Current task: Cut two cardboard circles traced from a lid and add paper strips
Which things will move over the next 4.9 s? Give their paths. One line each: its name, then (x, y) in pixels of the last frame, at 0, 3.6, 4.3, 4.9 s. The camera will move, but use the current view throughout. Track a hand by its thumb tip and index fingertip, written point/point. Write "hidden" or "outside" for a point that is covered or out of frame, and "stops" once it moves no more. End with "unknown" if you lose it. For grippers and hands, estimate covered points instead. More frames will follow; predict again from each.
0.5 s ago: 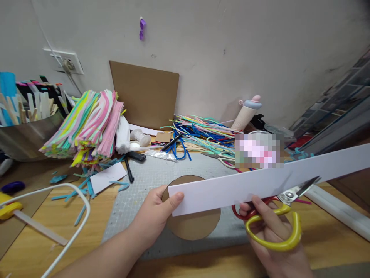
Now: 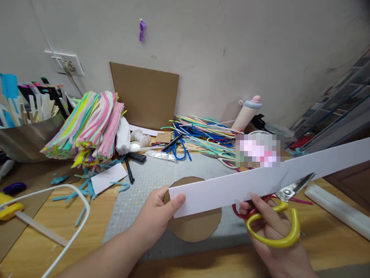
long white paper strip: (275, 178) (279, 155) (262, 159) (213, 136)
scissors with red and yellow handles: (276, 207) hidden (266, 187) (231, 200)
brown cardboard circle: (193, 209) (215, 199) (209, 200) (177, 178)
left hand: (186, 193)/(190, 191) (197, 180)/(204, 181) (194, 181)/(200, 179) (166, 162)/(169, 158)

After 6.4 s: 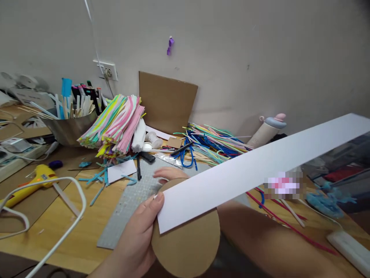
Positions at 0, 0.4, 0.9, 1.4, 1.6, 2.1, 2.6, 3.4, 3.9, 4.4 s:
long white paper strip: (263, 165) (228, 160) (198, 135) (207, 150) (212, 151) (219, 152) (218, 152) (219, 149) (223, 150) (222, 149)
brown cardboard circle: (186, 229) (153, 229) (150, 191) (174, 200) (177, 198) (182, 203) (182, 205) stops
white rectangular paper card: (121, 171) (120, 169) (145, 183) (189, 207) (191, 204) (196, 213) stops
left hand: (167, 193)/(178, 191) (136, 197)/(148, 197) (132, 170)/(142, 163) (164, 180)/(168, 177) (169, 178)/(172, 177) (168, 185)/(174, 179) (167, 187)/(175, 180) (169, 187)/(175, 180) (175, 190)/(174, 179) (175, 189)/(175, 180)
right hand: (156, 176)/(158, 169) (126, 174)/(122, 166) unknown

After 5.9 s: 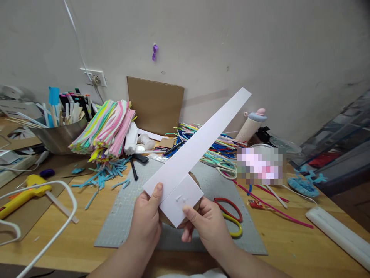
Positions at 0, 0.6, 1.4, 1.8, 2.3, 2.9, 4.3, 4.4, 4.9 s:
long white paper strip: (200, 144) (208, 142) (221, 138) (216, 141) (207, 148) (204, 146) (205, 140) (206, 143) (259, 129)
brown cardboard circle: (175, 196) (178, 196) (186, 189) (185, 189) (185, 187) (185, 187) (181, 184) (181, 186) (183, 195)
white rectangular paper card: (182, 200) (185, 199) (197, 191) (197, 194) (196, 192) (196, 192) (209, 185) stops
left hand: (164, 181)/(162, 177) (169, 184)/(169, 183) (182, 179)/(184, 174) (183, 184)/(188, 178) (184, 185)/(190, 175) (185, 189)/(191, 179) (176, 183)/(177, 163) (176, 185)/(180, 165) (178, 189)/(184, 177)
right hand: (182, 205)/(183, 211) (186, 203)/(186, 211) (196, 194)/(195, 204) (196, 195)/(195, 204) (196, 194)/(194, 200) (196, 193)/(195, 195) (212, 177)/(216, 173) (217, 168)/(214, 167) (224, 153)/(226, 159)

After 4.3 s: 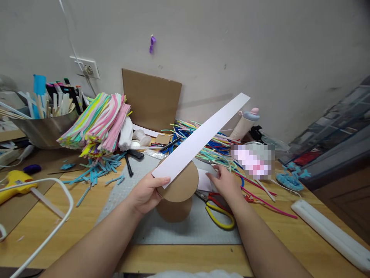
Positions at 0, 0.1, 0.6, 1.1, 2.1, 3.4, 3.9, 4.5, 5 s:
long white paper strip: (202, 136) (203, 139) (255, 126) (264, 144) (222, 133) (186, 164) (189, 164) stops
scissors with red and yellow handles: (214, 207) (214, 207) (214, 207) (214, 207) (223, 212) (204, 224) (198, 216) (194, 211) (194, 211)
brown cardboard circle: (177, 179) (178, 181) (180, 190) (168, 194) stops
left hand: (173, 179)/(174, 159) (173, 181)/(177, 161) (176, 184)/(181, 172) (170, 174)/(167, 165) (174, 174)/(177, 171) (158, 190)/(158, 191) (159, 186)/(160, 199) (161, 188)/(162, 200) (161, 189)/(163, 199)
right hand: (207, 173)/(211, 169) (213, 164)/(210, 163) (221, 149)/(222, 154) (234, 158)/(234, 161) (221, 221)/(222, 218) (200, 237)/(207, 239) (189, 221)/(200, 232) (184, 212)/(196, 228) (183, 212)/(195, 229)

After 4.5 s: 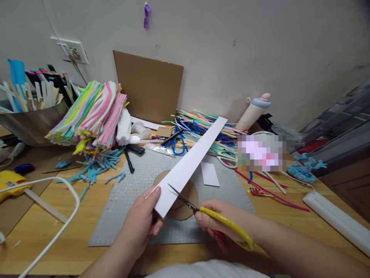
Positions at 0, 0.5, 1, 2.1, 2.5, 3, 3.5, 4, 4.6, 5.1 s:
long white paper strip: (194, 158) (194, 158) (193, 160) (194, 158) (200, 154) (199, 157) (202, 154) (215, 157) (218, 152) (218, 152)
scissors with red and yellow handles: (203, 212) (203, 211) (200, 215) (196, 212) (195, 208) (226, 198) (240, 186) stops
small white paper square: hidden hidden hidden (160, 199) (162, 200) (141, 177) (158, 175) (181, 180) stops
left hand: (165, 187)/(167, 200) (165, 188)/(167, 198) (170, 193)/(170, 217) (168, 193)/(170, 215) (168, 194)/(171, 217) (151, 190)/(148, 196) (157, 182)/(162, 167) (176, 185)/(186, 182) (171, 189)/(180, 168) (172, 181)/(169, 167)
right hand: (193, 214)/(205, 229) (192, 214)/(204, 230) (186, 217)/(203, 233) (182, 205)/(200, 231) (181, 200)/(200, 224) (232, 203)/(231, 201) (189, 185)/(174, 176) (203, 194)/(194, 192) (200, 210)/(185, 197) (193, 209)/(179, 192)

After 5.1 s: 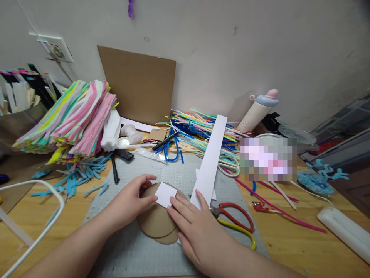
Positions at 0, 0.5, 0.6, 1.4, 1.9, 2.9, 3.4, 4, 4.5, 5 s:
brown cardboard circle: (158, 212) (165, 223) (177, 229) (186, 232) (184, 232) (186, 240) (185, 227) (173, 206) (173, 208) (175, 213)
white rectangular paper card: (206, 185) (206, 185) (206, 185) (206, 185) (206, 185) (206, 185) (207, 182) (196, 217) (188, 213) (187, 221)
small white paper square: (166, 195) (167, 201) (178, 209) (188, 214) (187, 215) (184, 225) (180, 211) (167, 196) (168, 197) (170, 200)
left hand: (158, 197)/(157, 179) (170, 196)/(168, 176) (178, 201)/(173, 177) (188, 208)/(192, 206) (188, 209)/(192, 205) (188, 219)/(182, 220) (183, 204)/(180, 204) (172, 189)/(166, 186) (172, 191)/(168, 185) (174, 195)/(173, 191)
right hand: (180, 235)/(166, 212) (189, 220)/(182, 201) (191, 210)/(189, 197) (194, 211)/(193, 202) (192, 212)/(192, 201) (201, 203)/(199, 197) (203, 192)/(203, 170) (200, 208)/(202, 185) (189, 211)/(192, 187) (187, 217)/(187, 194)

